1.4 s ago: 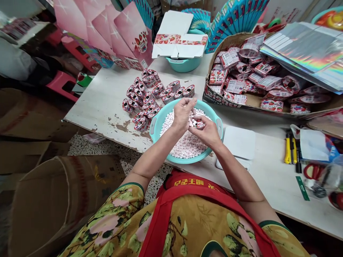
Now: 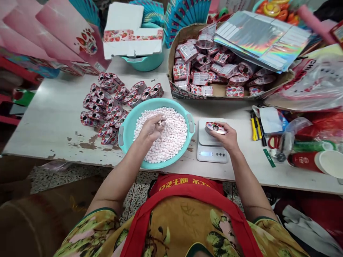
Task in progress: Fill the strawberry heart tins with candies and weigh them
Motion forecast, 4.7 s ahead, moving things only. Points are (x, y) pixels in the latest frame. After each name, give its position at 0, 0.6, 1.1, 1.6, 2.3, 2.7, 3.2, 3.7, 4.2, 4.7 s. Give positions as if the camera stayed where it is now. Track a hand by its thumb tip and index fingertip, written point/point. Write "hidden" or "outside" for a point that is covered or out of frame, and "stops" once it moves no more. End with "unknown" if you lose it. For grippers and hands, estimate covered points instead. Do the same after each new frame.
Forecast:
strawberry heart tin: (215, 128) (215, 131) (215, 131) (218, 123) (177, 125) (182, 121) (197, 128) (217, 131) stops
left hand: (164, 117)/(162, 115) (168, 113)/(168, 117) (172, 120)/(173, 119) (177, 119)/(176, 118) (164, 109)/(169, 116) (161, 108)/(173, 113) (168, 115)/(170, 115) (168, 116)/(167, 115) (169, 118)/(170, 118) (173, 120)/(173, 117)
right hand: (210, 131)/(214, 124) (235, 136)/(238, 132) (234, 136)/(237, 132) (213, 126)/(218, 121) (176, 133)/(178, 122) (177, 125)/(182, 122) (196, 135)/(198, 122) (216, 135)/(222, 126) (241, 134)/(245, 131) (240, 136)/(242, 134)

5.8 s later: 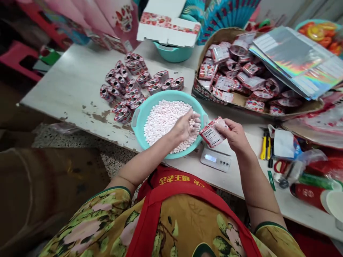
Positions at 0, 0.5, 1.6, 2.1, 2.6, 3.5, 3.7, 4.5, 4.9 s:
strawberry heart tin: (213, 133) (200, 129) (204, 125) (205, 121) (155, 99) (124, 118) stops
strawberry heart tin: hidden hidden hidden hidden hidden (223, 85) (227, 84) (236, 121) (219, 128)
left hand: (194, 105)/(199, 115) (193, 109)/(194, 114) (210, 121)/(202, 122) (200, 122)/(201, 123) (145, 105)/(144, 106) unknown
right hand: (219, 125)/(217, 125) (200, 133)/(203, 124) (200, 130)/(206, 120) (200, 126)/(206, 117) (214, 123)/(218, 118) (224, 79)/(227, 77) (226, 81)/(231, 77) (245, 121)/(249, 113) (215, 133)/(221, 120)

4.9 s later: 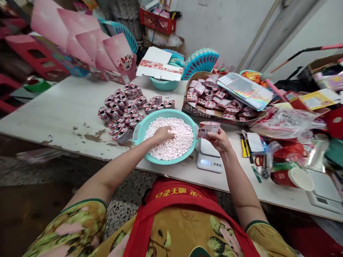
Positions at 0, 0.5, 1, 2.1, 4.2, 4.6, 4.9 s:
strawberry heart tin: (208, 130) (207, 121) (183, 128) (178, 127) (213, 138) stops
strawberry heart tin: hidden hidden hidden hidden hidden (231, 109) (241, 103)
left hand: (173, 137)/(172, 131) (159, 116)/(162, 120) (160, 107)/(162, 114) (174, 104)/(171, 114) (172, 124)/(171, 129) (159, 118)/(164, 123) (158, 115)/(163, 119)
right hand: (207, 133)/(208, 125) (207, 123)/(211, 120) (179, 131)/(181, 123) (172, 133)/(174, 128) (225, 112)/(227, 109) (231, 109)/(236, 109) (237, 105)/(241, 100)

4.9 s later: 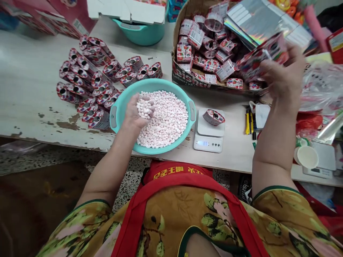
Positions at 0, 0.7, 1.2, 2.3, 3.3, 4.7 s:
strawberry heart tin: (262, 59) (160, 111) (160, 108) (165, 107) (173, 109) (173, 108)
left hand: (137, 91)/(144, 97) (127, 62)/(141, 79) (134, 66)/(142, 85) (148, 63)/(154, 79) (161, 61)/(165, 87) (165, 69)/(166, 88)
right hand: (255, 64)/(264, 52) (154, 120)/(155, 108) (159, 116)/(156, 106) (161, 114)/(160, 103) (171, 116)/(168, 106) (167, 115)/(166, 105)

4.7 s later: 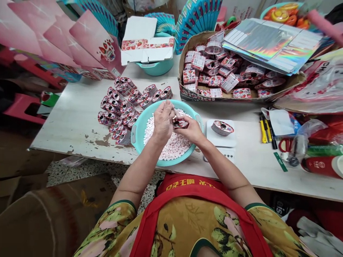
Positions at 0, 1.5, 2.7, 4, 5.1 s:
strawberry heart tin: (180, 124) (226, 127) (226, 127) hidden (100, 137)
strawberry heart tin: hidden hidden (206, 88) (230, 134) (190, 122)
right hand: (175, 130)/(174, 121) (238, 107)/(243, 102) (207, 95)/(213, 91) (226, 134)/(231, 126) (180, 126)/(185, 117)

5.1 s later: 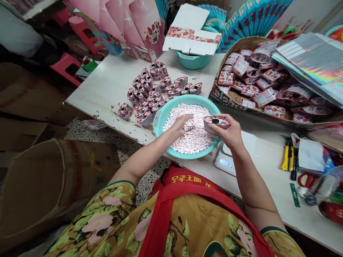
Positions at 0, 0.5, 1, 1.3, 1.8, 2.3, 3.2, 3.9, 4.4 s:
strawberry heart tin: (217, 124) (201, 124) (201, 122) (201, 123) (203, 123) (204, 124) (243, 146) (243, 146) (248, 139)
left hand: (195, 115)/(192, 116) (196, 97)/(194, 102) (201, 89)/(197, 101) (203, 89)/(196, 103) (209, 89)/(201, 101) (207, 86)/(199, 99) (199, 120)/(198, 120) (200, 121)/(199, 121) (209, 118)/(206, 120)
right hand: (208, 125)/(213, 118) (193, 130)/(196, 123) (192, 127)/(195, 119) (193, 127)/(196, 119) (194, 126)/(197, 119) (194, 126)/(199, 118) (276, 153)/(278, 151) (272, 158)/(274, 156) (246, 138)/(251, 137)

